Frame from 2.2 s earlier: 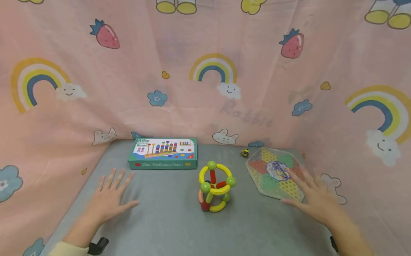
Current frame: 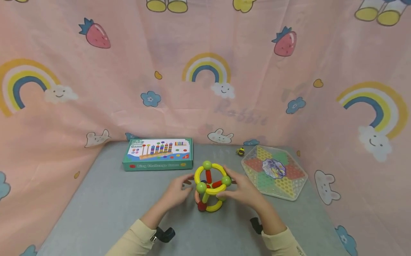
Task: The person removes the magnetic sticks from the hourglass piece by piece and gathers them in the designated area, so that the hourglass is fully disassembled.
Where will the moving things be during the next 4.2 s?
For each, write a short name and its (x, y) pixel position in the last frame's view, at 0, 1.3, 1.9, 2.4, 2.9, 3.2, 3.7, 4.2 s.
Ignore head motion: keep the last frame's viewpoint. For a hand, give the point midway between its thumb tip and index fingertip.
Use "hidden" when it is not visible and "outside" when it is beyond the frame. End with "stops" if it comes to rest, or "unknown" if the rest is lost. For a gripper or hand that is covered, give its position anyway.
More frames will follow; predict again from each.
yellow curved magnetic stick: (197, 174) (196, 175) (195, 175) (196, 173) (189, 168) (182, 172) (164, 184) (150, 198)
left hand: (200, 180) (208, 168) (207, 177) (206, 176) (200, 168) (193, 172) (174, 183) (161, 197)

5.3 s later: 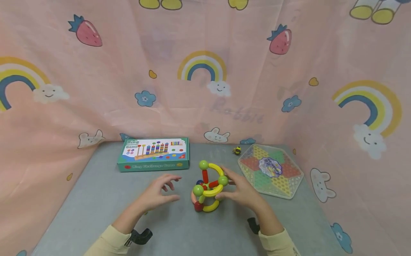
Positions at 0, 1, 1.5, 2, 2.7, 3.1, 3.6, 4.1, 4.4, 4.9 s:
green magnetic ball: (198, 190) (199, 191) (198, 190) (199, 190) (191, 177) (171, 171) (153, 177) (150, 183) stops
left hand: (188, 186) (211, 191) (211, 191) (211, 190) (202, 176) (183, 171) (162, 176) (159, 181) (160, 177) (195, 191)

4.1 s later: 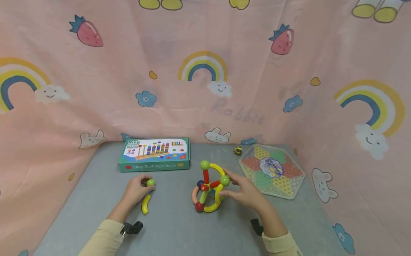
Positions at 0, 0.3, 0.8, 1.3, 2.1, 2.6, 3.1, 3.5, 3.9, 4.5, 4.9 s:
yellow curved magnetic stick: (218, 193) (218, 193) (218, 193) (218, 193) (214, 198) (210, 198) stops
green magnetic ball: (225, 181) (225, 181) (225, 181) (225, 181) (224, 188) (223, 193) stops
left hand: (160, 181) (161, 177) (195, 191) (208, 199) (208, 196) (208, 193) (209, 191) (207, 187) (204, 178) (223, 193) (223, 194)

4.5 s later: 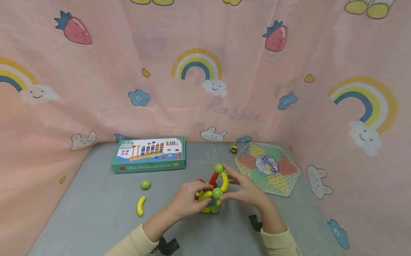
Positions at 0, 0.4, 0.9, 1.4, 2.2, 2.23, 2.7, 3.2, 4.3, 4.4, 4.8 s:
yellow curved magnetic stick: (205, 195) (205, 195) (204, 188) (186, 180) (180, 181) (180, 181) (165, 188) (155, 193) (147, 202) stops
left hand: (218, 193) (219, 193) (215, 183) (196, 167) (192, 178) (192, 179) (178, 188) (168, 191) (159, 200) (158, 200) (157, 203)

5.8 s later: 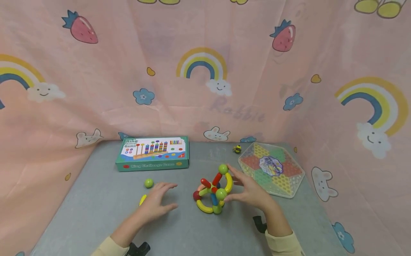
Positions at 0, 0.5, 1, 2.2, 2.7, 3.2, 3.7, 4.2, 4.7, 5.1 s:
green magnetic ball: (221, 193) (221, 193) (221, 193) (214, 195) (212, 194) (212, 194) (213, 194) (213, 194) (211, 192) (209, 191)
left hand: (184, 194) (198, 195) (207, 201) (206, 188) (209, 187) (211, 184) (224, 196) (225, 193) (223, 193) (221, 191)

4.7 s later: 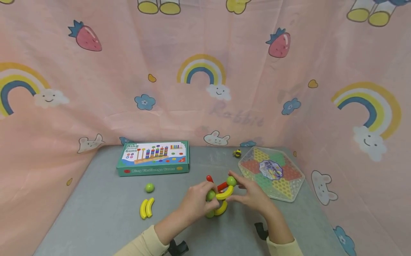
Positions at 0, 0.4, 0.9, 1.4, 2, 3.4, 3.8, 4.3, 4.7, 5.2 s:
green magnetic ball: (211, 196) (209, 194) (209, 193) (207, 190) (206, 188) (167, 179) (159, 182) (157, 186) stops
left hand: (223, 196) (221, 194) (221, 194) (221, 190) (218, 187) (175, 179) (168, 182) (165, 185) (167, 180) (192, 186)

